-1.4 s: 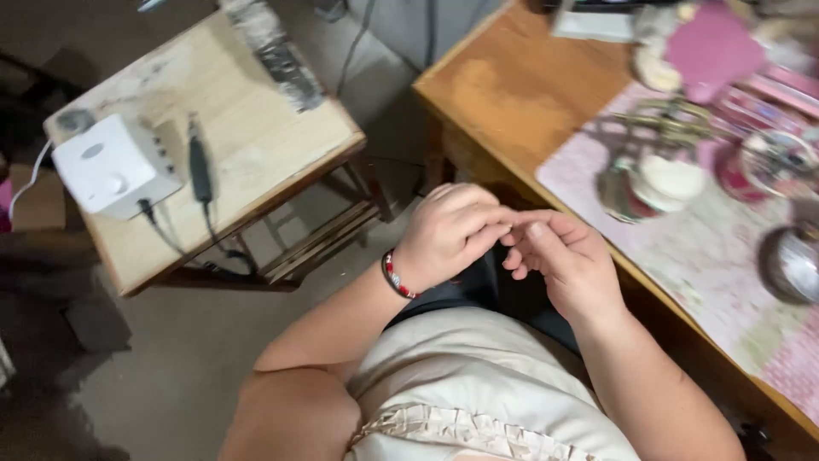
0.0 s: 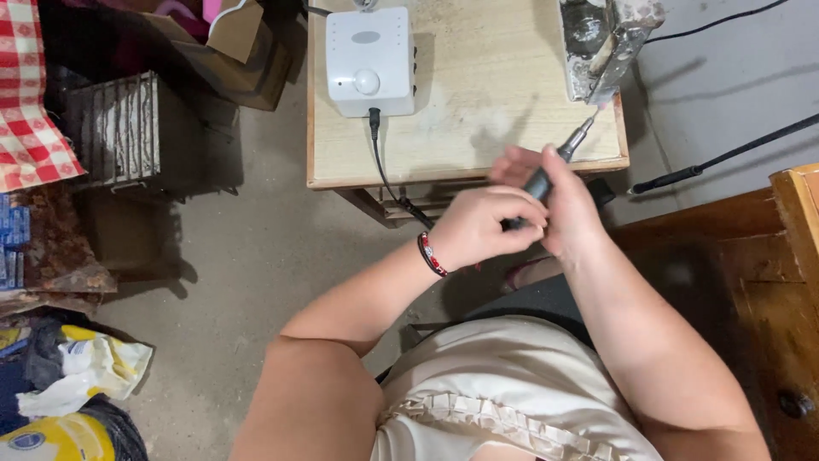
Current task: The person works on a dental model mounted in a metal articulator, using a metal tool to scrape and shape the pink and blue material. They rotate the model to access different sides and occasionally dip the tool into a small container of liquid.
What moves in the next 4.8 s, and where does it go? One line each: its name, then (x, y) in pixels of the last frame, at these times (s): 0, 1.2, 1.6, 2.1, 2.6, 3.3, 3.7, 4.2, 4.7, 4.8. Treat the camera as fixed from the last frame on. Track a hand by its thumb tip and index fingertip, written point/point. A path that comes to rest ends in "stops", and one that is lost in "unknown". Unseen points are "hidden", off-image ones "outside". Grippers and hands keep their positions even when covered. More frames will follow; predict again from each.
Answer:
black rotary grinder handpiece: (544, 179) (670, 244) (668, 257) (644, 255) (645, 256) (638, 251) (633, 250) (627, 248) stops
small artificial tooth: hidden (589, 228) (603, 241) (601, 244) (600, 242) stops
left hand: (541, 226)/(544, 223) (593, 233)/(592, 218) (607, 247)/(609, 229) (604, 246)/(603, 235) (603, 245)/(601, 235) (602, 240)/(602, 231) stops
right hand: (547, 152)/(508, 151) (610, 238)/(616, 245) (589, 246)/(616, 266) (587, 249)/(603, 264) (590, 248)/(609, 264) (591, 240)/(612, 258) (588, 240)/(608, 252) (587, 236)/(599, 258) (592, 234)/(608, 259) (590, 235)/(607, 257)

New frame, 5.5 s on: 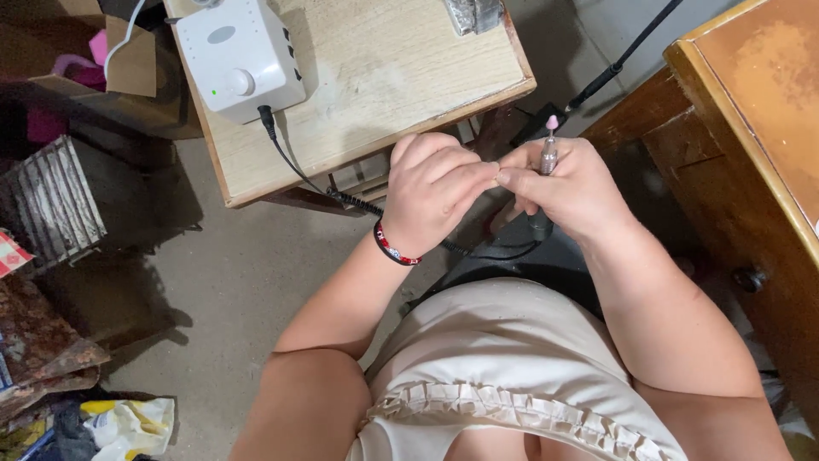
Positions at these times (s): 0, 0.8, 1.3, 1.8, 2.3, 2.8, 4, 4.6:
black rotary grinder handpiece: (545, 179) (533, 157) (456, 134) (380, 80) stops
left hand: (495, 174)/(495, 170) (424, 154)/(424, 152) (274, 99)/(320, 82) (321, 79)/(304, 75) (662, 275)/(640, 270) outside outside outside
right hand: (502, 177)/(497, 178) (499, 168)/(531, 175) (439, 113)/(436, 102) (395, 69)/(388, 42) (670, 240)/(700, 160) outside outside outside

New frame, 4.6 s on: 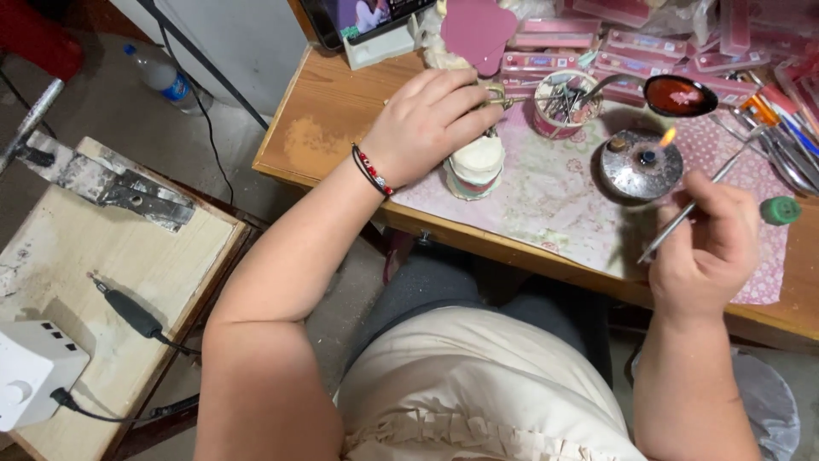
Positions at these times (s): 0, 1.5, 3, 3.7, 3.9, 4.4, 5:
dental model in metal articulator: (476, 147) (512, 216) (513, 211) (509, 208) (509, 208) (501, 205) (508, 205)
metal wax carving tool: (701, 195) (735, 183) (656, 208) (652, 208) (658, 208) (759, 137) (666, 192)
left hand: (483, 109)/(497, 108) (555, 188)/(572, 140) (554, 193)/(568, 161) (554, 191)/(571, 152) stops
right hand: (674, 201)/(692, 181) (773, 174)/(734, 179) (662, 214)/(645, 205) (661, 216)/(644, 207) (664, 215)/(647, 205) (780, 123)/(749, 129) (677, 196)/(656, 187)

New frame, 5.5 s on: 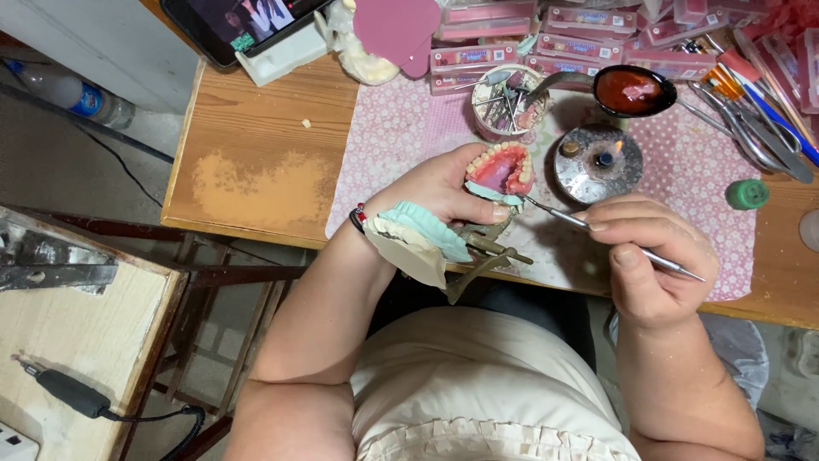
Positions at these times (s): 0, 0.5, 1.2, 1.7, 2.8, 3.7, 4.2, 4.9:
dental model in metal articulator: (461, 222) (467, 224) (472, 226) (475, 226) (489, 231) (463, 224) stops
metal wax carving tool: (613, 238) (613, 234) (614, 234) (612, 242) (538, 236) (627, 231) (612, 233) (638, 235)
left hand: (504, 216)/(518, 168) (504, 213)/(507, 159) (505, 213)/(506, 157) (506, 212)/(507, 153) (515, 219)/(507, 153) (506, 218)/(520, 153) stops
right hand: (621, 247)/(598, 233) (618, 239)/(597, 226) (626, 244)/(605, 227) (616, 265)/(594, 239) (514, 260)/(521, 235) (649, 238)/(619, 226) (625, 241)/(608, 226) (646, 243)/(628, 228)

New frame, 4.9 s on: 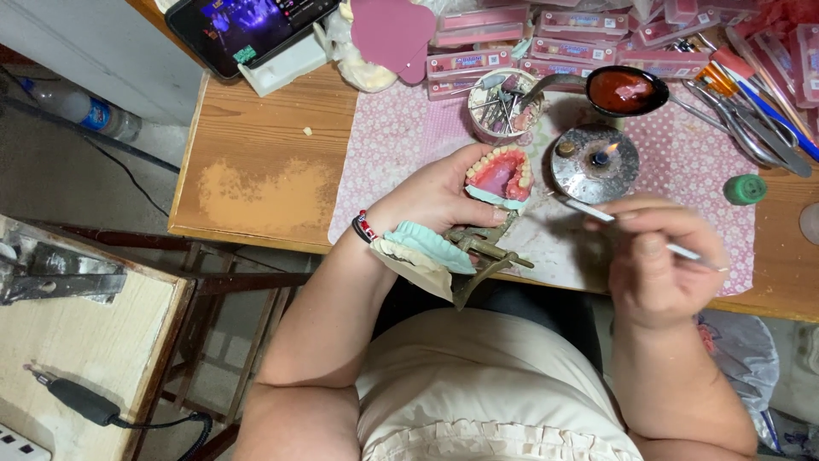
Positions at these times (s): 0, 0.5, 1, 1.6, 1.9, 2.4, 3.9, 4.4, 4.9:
small artificial tooth: (307, 131) (307, 131) (307, 131) (307, 131) (307, 131) (299, 127) (384, 135) stops
dental model in metal articulator: (461, 228) (462, 226) (461, 231) (292, 204) (249, 194) (226, 199) (403, 198) stops
metal wax carving tool: (636, 230) (723, 165) (700, 197) (679, 192) stops
left hand: (505, 219)/(516, 156) (506, 218)/(518, 157) (498, 210)/(497, 151) (302, 168)/(259, 112) (246, 165)/(202, 116) (205, 173)/(168, 129) (385, 167)/(338, 121) stops
right hand: (644, 238)/(626, 224) (754, 162)/(732, 155) (714, 200)/(718, 197) (663, 207)/(660, 215) (432, 206)/(429, 199) (305, 136)/(294, 124) (381, 138)/(383, 127) (380, 151)/(386, 125) (382, 151)/(387, 126)

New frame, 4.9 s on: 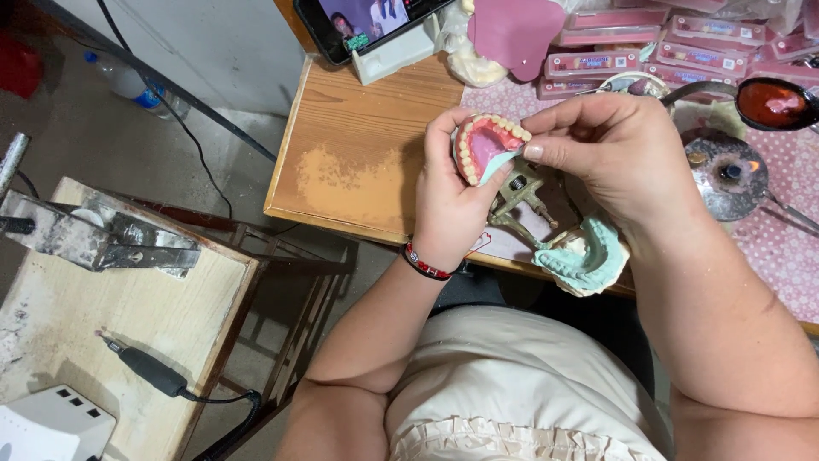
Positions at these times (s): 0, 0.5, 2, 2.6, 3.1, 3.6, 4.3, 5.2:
dental model in metal articulator: (527, 199) (526, 202) (556, 208) (588, 224) (592, 205) (580, 199) (579, 197) (567, 187)
left hand: (509, 165)/(469, 116) (511, 168)/(471, 117) (563, 190)/(539, 129) (527, 170)/(598, 157) (589, 248)/(574, 162) (589, 229)/(567, 159) (590, 230)/(569, 153) (592, 244)/(550, 126)
right hand: (521, 150)/(527, 125) (517, 147)/(524, 128) (561, 269)/(610, 139) (576, 257)/(629, 169) (615, 261)/(658, 203) (586, 244)/(613, 203) (589, 238)/(611, 199) (608, 230)/(654, 187)

